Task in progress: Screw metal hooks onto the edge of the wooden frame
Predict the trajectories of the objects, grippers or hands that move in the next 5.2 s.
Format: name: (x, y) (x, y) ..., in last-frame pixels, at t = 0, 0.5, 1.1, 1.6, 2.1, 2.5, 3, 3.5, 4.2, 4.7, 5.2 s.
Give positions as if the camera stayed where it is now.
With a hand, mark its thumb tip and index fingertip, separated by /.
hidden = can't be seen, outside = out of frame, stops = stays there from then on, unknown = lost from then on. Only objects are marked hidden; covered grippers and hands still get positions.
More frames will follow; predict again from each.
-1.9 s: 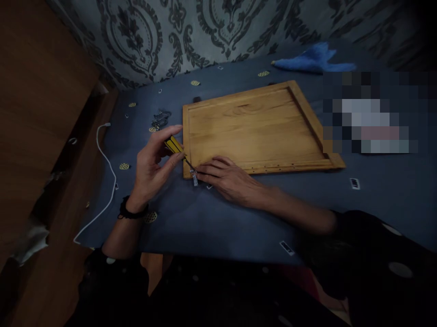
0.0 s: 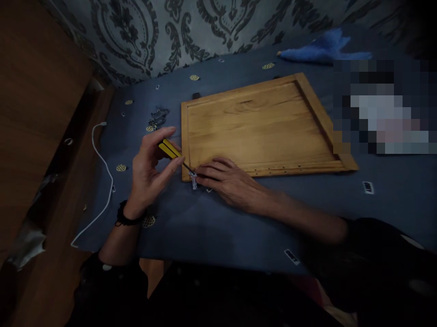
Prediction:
left hand: (186, 165)/(175, 129) (187, 164)/(179, 132) (180, 161)/(167, 121) (184, 162)/(174, 128) (184, 160)/(175, 129) (187, 164)/(176, 132) (184, 161)/(176, 129) (183, 162)/(178, 132) (179, 158)/(173, 131) (184, 160)/(178, 135) (183, 160)/(176, 133)

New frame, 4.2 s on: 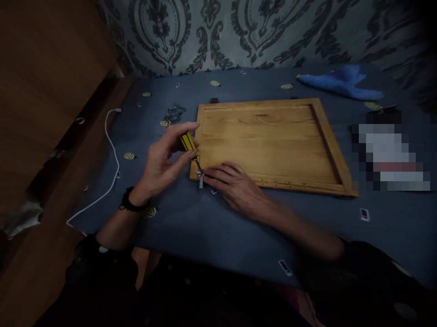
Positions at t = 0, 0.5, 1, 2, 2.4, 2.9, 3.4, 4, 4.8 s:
yellow and black screwdriver: (191, 149) (193, 150) (193, 149) (189, 146) (193, 148) (196, 151) (198, 151) (200, 153) (204, 151)
left hand: (198, 154)/(200, 126) (202, 156)/(203, 132) (201, 156)/(202, 129) (197, 152)/(196, 123) (199, 155)/(202, 129) (205, 159)/(204, 130) (204, 159)/(209, 132) (204, 161)/(214, 134) (207, 161)/(221, 134)

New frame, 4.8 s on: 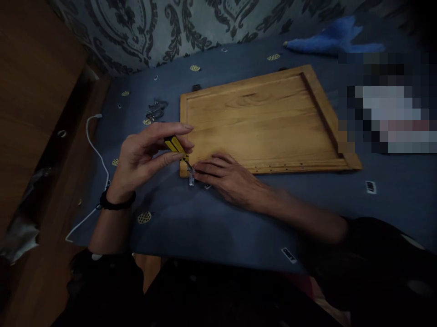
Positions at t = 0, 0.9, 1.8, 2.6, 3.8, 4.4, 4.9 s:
yellow and black screwdriver: (178, 149) (165, 144) (173, 147) stops
left hand: (186, 159)/(190, 127) (174, 149)/(167, 120) (183, 154)/(176, 126) (182, 153)/(177, 125) (176, 151)/(176, 126) (183, 152)/(171, 135) (186, 151)/(171, 133)

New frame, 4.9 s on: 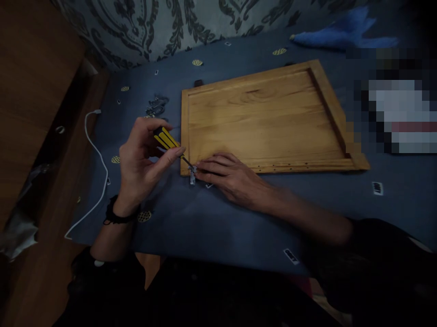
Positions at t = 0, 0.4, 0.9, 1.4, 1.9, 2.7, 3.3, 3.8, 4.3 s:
left hand: (187, 150)/(172, 130) (187, 149)/(169, 134) (178, 147)/(164, 128) (181, 150)/(171, 130) (178, 153)/(175, 131) (175, 152)/(172, 130) (174, 156)/(181, 131) (177, 155)/(180, 131) (180, 154)/(175, 136)

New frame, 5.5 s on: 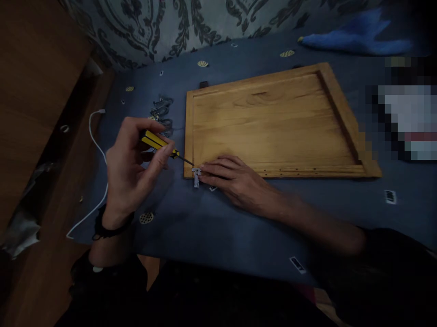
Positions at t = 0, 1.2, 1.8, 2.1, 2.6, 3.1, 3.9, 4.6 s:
yellow and black screwdriver: (165, 147) (173, 150) (218, 164) (243, 155) (249, 156) (252, 157) (259, 156) (260, 156)
left hand: (173, 144)/(166, 129) (181, 151)/(177, 134) (222, 173)/(227, 159) (171, 135)/(180, 124) (149, 150)/(152, 152) (151, 151)/(151, 154) (194, 167)/(193, 171) (196, 170)/(192, 174)
right hand: (212, 182)/(194, 180) (216, 179)/(197, 174) (214, 172)/(206, 137) (222, 158)/(218, 128) (234, 158)/(231, 134) (235, 159)/(230, 137) (240, 157)/(235, 135) (240, 157)/(233, 134)

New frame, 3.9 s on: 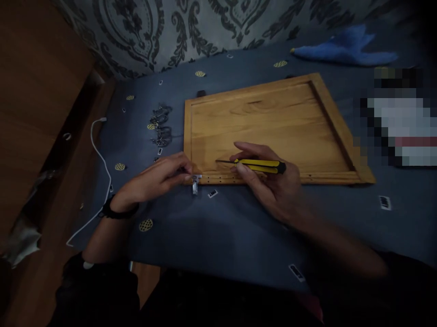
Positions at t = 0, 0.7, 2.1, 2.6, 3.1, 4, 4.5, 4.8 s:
yellow and black screwdriver: (254, 165) (255, 165) (256, 164) (256, 164) (254, 165) (243, 176) (235, 177) (232, 178)
left hand: (192, 175)/(192, 178) (194, 177)/(191, 181) (199, 178)/(191, 183) (205, 201)/(197, 172) (204, 198)/(199, 176) stops
right hand: (236, 165)/(231, 145) (236, 165)/(229, 143) (236, 166)/(229, 145) (237, 165)/(229, 145) (235, 165)/(231, 145) (224, 176)/(217, 171) (219, 176)/(214, 172) (215, 177)/(210, 172)

